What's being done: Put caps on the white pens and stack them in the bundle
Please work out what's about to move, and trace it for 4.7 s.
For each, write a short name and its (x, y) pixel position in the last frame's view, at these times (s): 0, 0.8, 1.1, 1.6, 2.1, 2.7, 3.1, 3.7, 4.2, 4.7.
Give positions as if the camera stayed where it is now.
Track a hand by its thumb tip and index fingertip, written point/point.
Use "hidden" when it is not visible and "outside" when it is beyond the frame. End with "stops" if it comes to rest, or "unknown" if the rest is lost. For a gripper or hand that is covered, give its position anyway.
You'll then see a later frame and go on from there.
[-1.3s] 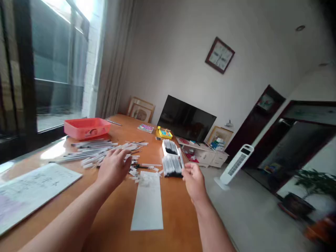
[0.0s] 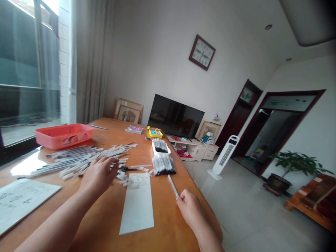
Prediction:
white pen with black end: (173, 187) (168, 162) (166, 162) hidden hidden hidden hidden hidden hidden hidden
left hand: (118, 164)/(118, 163) (117, 163)/(116, 163) (117, 163)/(117, 163) (117, 163)/(117, 163) (107, 163)/(110, 161) (111, 173)/(118, 172) (119, 176)/(128, 172) (116, 182)/(122, 181) (113, 174)/(116, 175) (94, 170)/(99, 165)
right hand: (181, 199)/(183, 202) (169, 167)/(170, 169) (167, 165)/(168, 167) (172, 161)/(171, 166) (150, 165)/(149, 169) (143, 175)/(140, 176) (139, 175)/(136, 176) (143, 173)/(140, 175) (146, 170)/(144, 173) (148, 171)/(145, 175)

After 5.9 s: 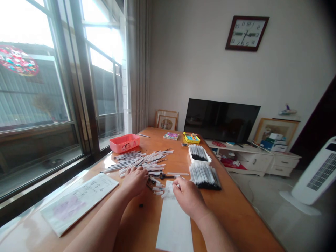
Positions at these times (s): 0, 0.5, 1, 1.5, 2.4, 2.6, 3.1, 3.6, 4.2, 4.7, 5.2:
translucent white pen barrel: hidden hidden hidden hidden (151, 161) (162, 173) (168, 176) (184, 164) (186, 162) stops
left hand: (148, 176)/(148, 178) (141, 170)/(144, 170) (139, 173)/(144, 171) (143, 175)/(144, 175) (146, 168)/(147, 168) (156, 170)/(155, 172) (161, 168)/(160, 169) (160, 175)/(162, 175) (170, 176)/(171, 178) stops
right hand: (177, 186)/(174, 189) (181, 184)/(178, 187) (184, 184)/(181, 186) (182, 184)/(181, 187) (184, 180)/(182, 180) (178, 180)/(175, 171) (177, 182)/(174, 184) (189, 173)/(187, 176) (191, 172)/(189, 174) stops

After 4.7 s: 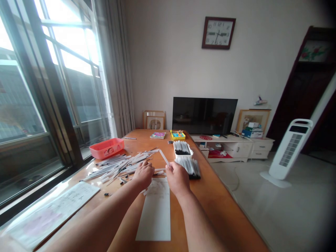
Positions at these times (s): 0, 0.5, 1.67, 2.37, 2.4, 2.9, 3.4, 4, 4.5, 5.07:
translucent white pen barrel: (165, 158) (165, 158) (157, 172) (157, 177) (157, 177) (155, 179) (152, 180) (155, 168) (155, 169) (152, 173)
right hand: (169, 166)/(167, 169) (169, 166)/(167, 169) (164, 176)/(162, 177) (165, 180)/(162, 178) (165, 180)/(162, 178) (162, 182)/(159, 179) (157, 184)/(155, 182) (159, 177)/(156, 176) (159, 177)/(156, 177) (158, 180)/(155, 179)

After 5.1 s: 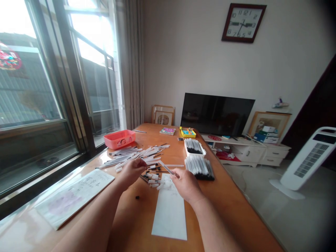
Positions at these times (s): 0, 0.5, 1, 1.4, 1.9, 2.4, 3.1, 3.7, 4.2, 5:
translucent white pen barrel: (167, 169) (168, 166) (176, 159) (180, 156) (179, 157) (174, 158) (159, 169) stops
small black end plug: (146, 167) (169, 200) hidden hidden hidden (167, 167) (152, 158) (153, 158) (153, 159) (150, 159)
left hand: (146, 168)/(146, 168) (152, 176)/(154, 176) unknown
right hand: (173, 176)/(169, 175) (174, 174)/(171, 174) (179, 168)/(177, 168) (182, 164)/(180, 165) (181, 165)/(179, 166) (177, 168)/(174, 169) (165, 178)/(162, 180) (165, 178)/(161, 179) (166, 178)/(163, 179) (166, 176)/(164, 177)

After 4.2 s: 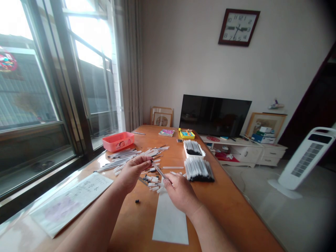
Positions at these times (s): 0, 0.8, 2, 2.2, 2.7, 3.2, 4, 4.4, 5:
right hand: (166, 180)/(163, 182) (166, 179)/(165, 180) (163, 176)/(163, 188) (164, 175)/(163, 189) (164, 175)/(163, 189) (163, 176)/(164, 182) (160, 178)/(160, 186) stops

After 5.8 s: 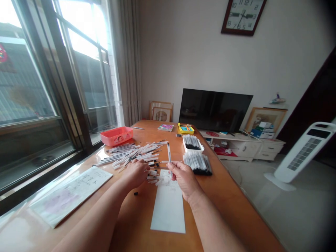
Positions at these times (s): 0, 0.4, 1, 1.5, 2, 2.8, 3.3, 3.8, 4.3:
translucent white pen barrel: (170, 156) (171, 157) (176, 160) (173, 160) (174, 160) (176, 160) (173, 158) (202, 152) (203, 157)
translucent white pen cap: hidden hidden (156, 160) (161, 163) (162, 163) (164, 163) (161, 161) (195, 147) hidden
left hand: (146, 172)/(151, 172) (146, 172)/(149, 174) (154, 159)/(153, 160) (160, 162)/(159, 164) (162, 164)/(161, 166) (162, 163)/(162, 164) (158, 161)/(157, 163) (154, 156)/(154, 156) (152, 156)/(152, 157)
right hand: (169, 163)/(167, 167) (169, 163)/(168, 167) (172, 160)/(174, 160) (173, 158)/(172, 159) (172, 160)/(170, 162) (170, 159)/(169, 162) (190, 153)/(189, 155) (210, 156)/(212, 157) (209, 161)/(209, 162)

